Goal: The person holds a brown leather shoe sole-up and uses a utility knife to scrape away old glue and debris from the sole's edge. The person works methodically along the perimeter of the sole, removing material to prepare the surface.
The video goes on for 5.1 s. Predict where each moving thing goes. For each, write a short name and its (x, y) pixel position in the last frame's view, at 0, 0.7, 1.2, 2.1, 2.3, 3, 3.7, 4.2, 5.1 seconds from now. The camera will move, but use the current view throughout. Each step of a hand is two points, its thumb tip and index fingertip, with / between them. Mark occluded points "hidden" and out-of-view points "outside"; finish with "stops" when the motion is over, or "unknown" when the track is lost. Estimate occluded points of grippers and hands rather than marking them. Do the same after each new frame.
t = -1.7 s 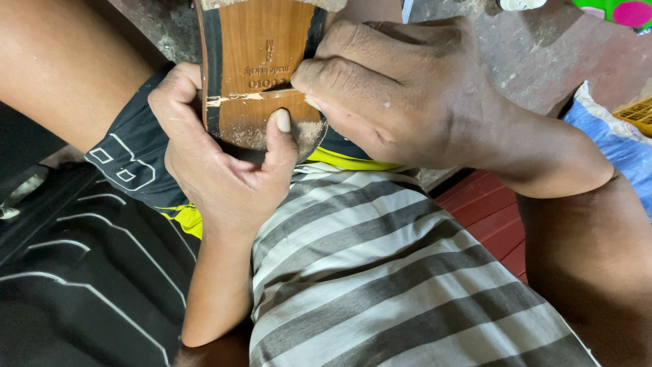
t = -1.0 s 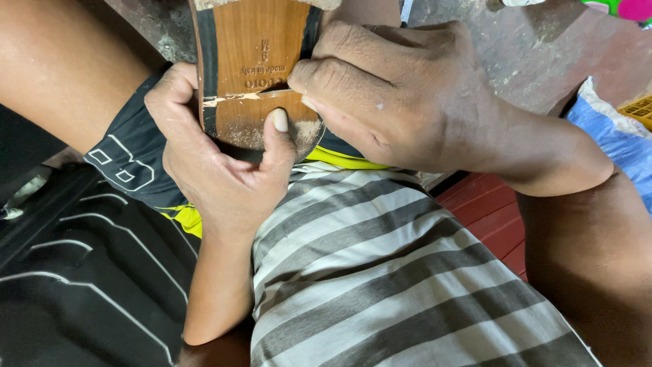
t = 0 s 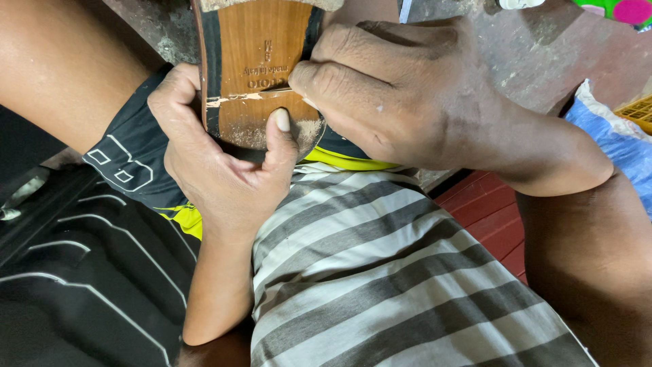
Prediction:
brown leather shoe: (262, 75) (259, 76) (253, 77) (256, 78) (254, 79) (256, 78) (263, 76) (264, 77) (239, 87)
utility knife: (280, 87) (276, 87) (273, 89) (273, 89) (274, 88) (273, 89) (282, 86) (289, 89) (311, 92)
left hand: (283, 114)/(203, 86) (281, 113)/(201, 84) (263, 109)/(202, 87) (264, 108)/(202, 88) (263, 108)/(201, 88) (268, 107)/(205, 87) (269, 107)/(211, 84) (267, 109)/(212, 85) (248, 109)/(193, 82)
right hand: (346, 95)/(317, 72) (345, 90)/(319, 76) (349, 95)/(337, 79) (341, 95)/(323, 82) (328, 86)/(317, 79) (323, 98)/(316, 78) (331, 104)/(335, 88) (336, 113)/(341, 97) (359, 94)/(347, 85)

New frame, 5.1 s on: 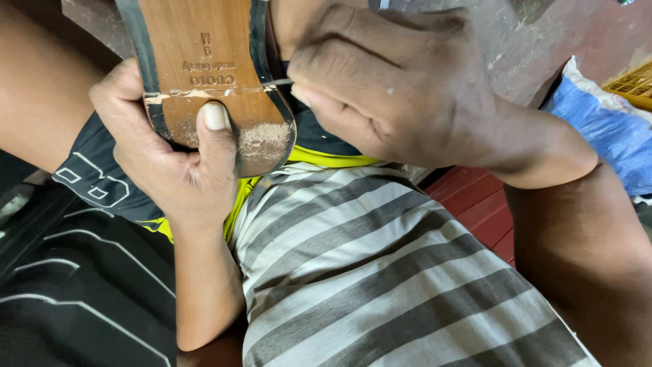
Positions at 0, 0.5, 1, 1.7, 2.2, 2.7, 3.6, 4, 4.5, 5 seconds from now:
utility knife: (280, 82) (280, 84) (281, 85) (271, 82) (266, 83) (271, 71) (254, 108) (274, 96) (299, 80) (275, 73)
left hand: (219, 105)/(160, 80) (219, 107)/(156, 81) (221, 107)/(155, 81) (244, 110)/(158, 77) (237, 106)/(162, 77) (239, 109)/(164, 84) (247, 111)/(159, 85) (243, 103)/(166, 83) (217, 102)/(154, 76) (222, 110)/(153, 84)
right hand: (332, 81)/(317, 72) (323, 92)/(309, 73) (314, 93)/(301, 70) (318, 95)/(300, 72) (325, 88)/(300, 69) (317, 85)/(321, 73) (278, 114)/(301, 96) (255, 174)/(270, 147) (326, 97)/(315, 70) (314, 80)/(303, 63)

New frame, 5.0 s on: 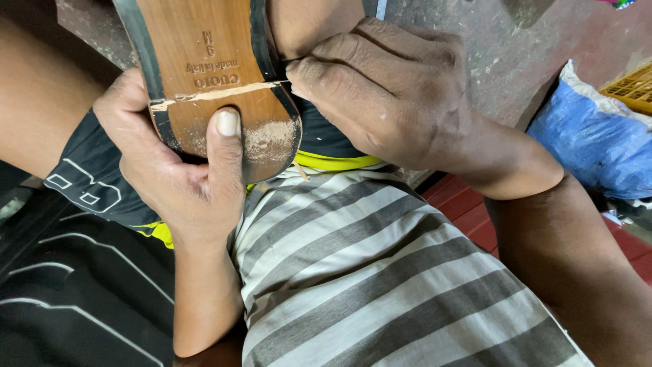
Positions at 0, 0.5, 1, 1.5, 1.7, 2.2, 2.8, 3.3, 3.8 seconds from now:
utility knife: (282, 82) (277, 81) (265, 80) (261, 82) (262, 79) (258, 80) (262, 77) (256, 80) (257, 82)
right hand: (321, 89)/(311, 73) (312, 80)/(299, 69) (309, 88)/(294, 71) (307, 89)/(295, 73) (310, 88)/(289, 69) (315, 87)/(287, 68) stops

